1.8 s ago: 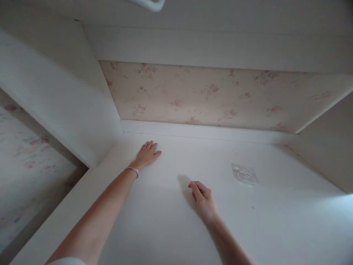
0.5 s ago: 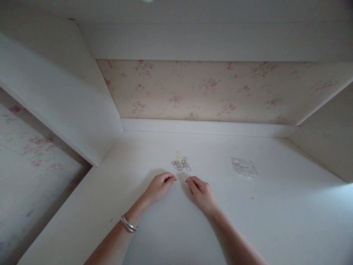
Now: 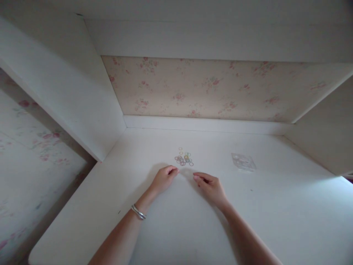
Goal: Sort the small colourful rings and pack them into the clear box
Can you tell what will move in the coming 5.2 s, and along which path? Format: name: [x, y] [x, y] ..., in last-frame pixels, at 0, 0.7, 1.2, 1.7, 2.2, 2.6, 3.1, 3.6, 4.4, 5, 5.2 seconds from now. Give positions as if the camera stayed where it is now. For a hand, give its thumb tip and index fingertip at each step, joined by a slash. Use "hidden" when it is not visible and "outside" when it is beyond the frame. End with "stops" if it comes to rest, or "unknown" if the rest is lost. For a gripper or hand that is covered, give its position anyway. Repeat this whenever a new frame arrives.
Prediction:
bunch of small colourful rings: [184, 159] [184, 159] [184, 159] [182, 166] [179, 175] [184, 174] [192, 164] [193, 161] stops
left hand: [179, 170]/[180, 174] [180, 173]/[181, 177] [180, 172]/[181, 175] [179, 172]/[181, 176] [177, 169]/[180, 172] [182, 179]/[183, 171] [188, 163]/[189, 165] [181, 166]/[181, 169] [180, 170]/[182, 163] [181, 180]/[183, 176] [181, 180]/[183, 175]
right hand: [196, 175]/[194, 174] [239, 164]/[242, 155] [216, 162]/[214, 158] [177, 157]/[176, 152] [185, 179]/[179, 172] [188, 186]/[184, 185] [199, 174]/[195, 170] [191, 177]/[187, 170] [193, 173]/[191, 165] [194, 170]/[193, 163] [194, 170]/[191, 169]

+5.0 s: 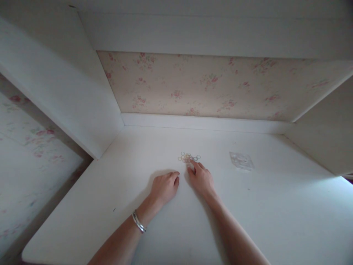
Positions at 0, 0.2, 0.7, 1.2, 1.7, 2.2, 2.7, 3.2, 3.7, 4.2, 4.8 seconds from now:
small pink ring: hidden hidden hidden hidden hidden [191, 167] [191, 171] [181, 180] [178, 183] stops
left hand: [178, 178]/[180, 174] [178, 178]/[179, 173] [178, 178]/[180, 173] [178, 178]/[180, 172] [173, 172]/[174, 167] [170, 169]/[172, 168] [170, 170]/[173, 168] [171, 171]/[174, 168] [172, 171]/[174, 169] [172, 171]/[174, 169] [173, 179]/[176, 173]
right hand: [190, 168]/[190, 161] [191, 168]/[188, 167] [193, 168]/[191, 166] [194, 168]/[190, 170] [191, 173]/[187, 173] [186, 178]/[183, 179] [192, 172]/[191, 173] [184, 179]/[183, 182] [181, 184]/[178, 186] [181, 186]/[179, 178] [184, 185]/[182, 185]

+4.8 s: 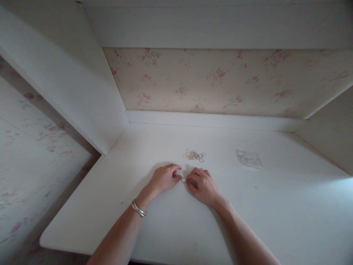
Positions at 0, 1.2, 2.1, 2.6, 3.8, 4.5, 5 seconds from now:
small pink ring: hidden [190, 160] [184, 180] [185, 181] [184, 180] hidden hidden
small pink ring: hidden hidden hidden hidden [196, 158] [184, 181] [182, 181]
left hand: [179, 176]/[181, 170] [191, 160]/[191, 159] [183, 179]/[185, 181] [182, 182]/[185, 183] [181, 175]/[183, 177] stops
right hand: [190, 182]/[187, 181] [198, 169]/[194, 169] [196, 169]/[193, 169] [196, 170]/[192, 170] [197, 160]/[195, 158] [188, 184]/[185, 182] [189, 185]/[183, 181]

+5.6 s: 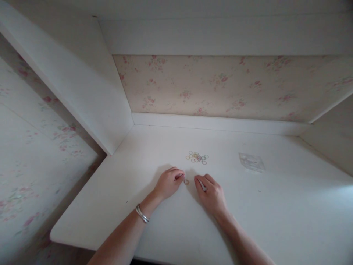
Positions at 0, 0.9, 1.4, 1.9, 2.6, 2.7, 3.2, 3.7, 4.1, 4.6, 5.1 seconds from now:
small pink ring: hidden [191, 164] [188, 181] [188, 182] [187, 182] [187, 182] hidden hidden hidden hidden hidden
small pink ring: hidden hidden hidden hidden hidden [197, 161] [189, 181] [187, 181] [186, 181] hidden hidden
left hand: [184, 176]/[186, 178] [192, 164]/[192, 167] [186, 181]/[187, 184] [187, 183]/[190, 186] [180, 172]/[181, 172] stops
right hand: [198, 180]/[194, 180] [204, 175]/[199, 174] [203, 176]/[199, 174] [202, 176]/[198, 175] [198, 162]/[196, 163] [198, 162]/[196, 165] [193, 181]/[191, 183] [191, 185]/[188, 185] [193, 171]/[191, 172] [188, 158]/[188, 161] [191, 161]/[191, 162]

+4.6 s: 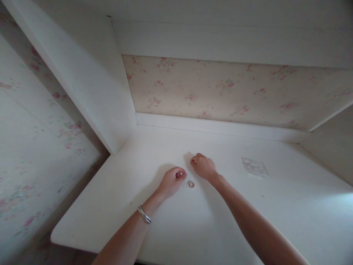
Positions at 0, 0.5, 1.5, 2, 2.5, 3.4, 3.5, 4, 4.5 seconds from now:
small yellow ring: [193, 162] [193, 164] [199, 185] stops
small yellow ring: hidden hidden [196, 157] [196, 161] [195, 165] [202, 184] [203, 184] [200, 184] [199, 184]
left hand: [186, 174]/[185, 176] [186, 176]/[187, 177] [189, 175]/[188, 177] [196, 161]/[196, 160] [194, 163]/[194, 165] [201, 184]/[200, 188] [201, 185]/[201, 188] [186, 167]/[187, 168] [186, 167]/[185, 168]
right hand: [193, 160]/[192, 163] [196, 164]/[195, 165] [207, 185]/[204, 187] [214, 177]/[210, 178] [215, 178]/[210, 178] [214, 177]/[209, 179] [214, 177]/[209, 179] [202, 189]/[200, 181] [202, 188]/[199, 183]

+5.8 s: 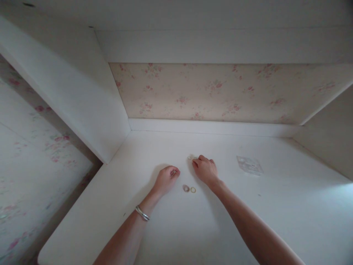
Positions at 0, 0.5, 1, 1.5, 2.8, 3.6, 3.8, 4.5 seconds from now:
small yellow ring: hidden [195, 161] [200, 173] [193, 189] stops
left hand: [179, 172]/[180, 172] [179, 172]/[181, 174] [179, 173]/[180, 174] [180, 173]/[180, 174] [180, 173]/[181, 174] [180, 174]/[181, 175] [181, 174]/[181, 176] [195, 164]/[195, 164]
right hand: [194, 162]/[195, 165] [196, 160]/[196, 164] [202, 172]/[199, 173] [198, 189]/[193, 191] [197, 194]/[191, 187] [197, 193]/[192, 193] [197, 193]/[192, 192] [207, 182]/[203, 182]

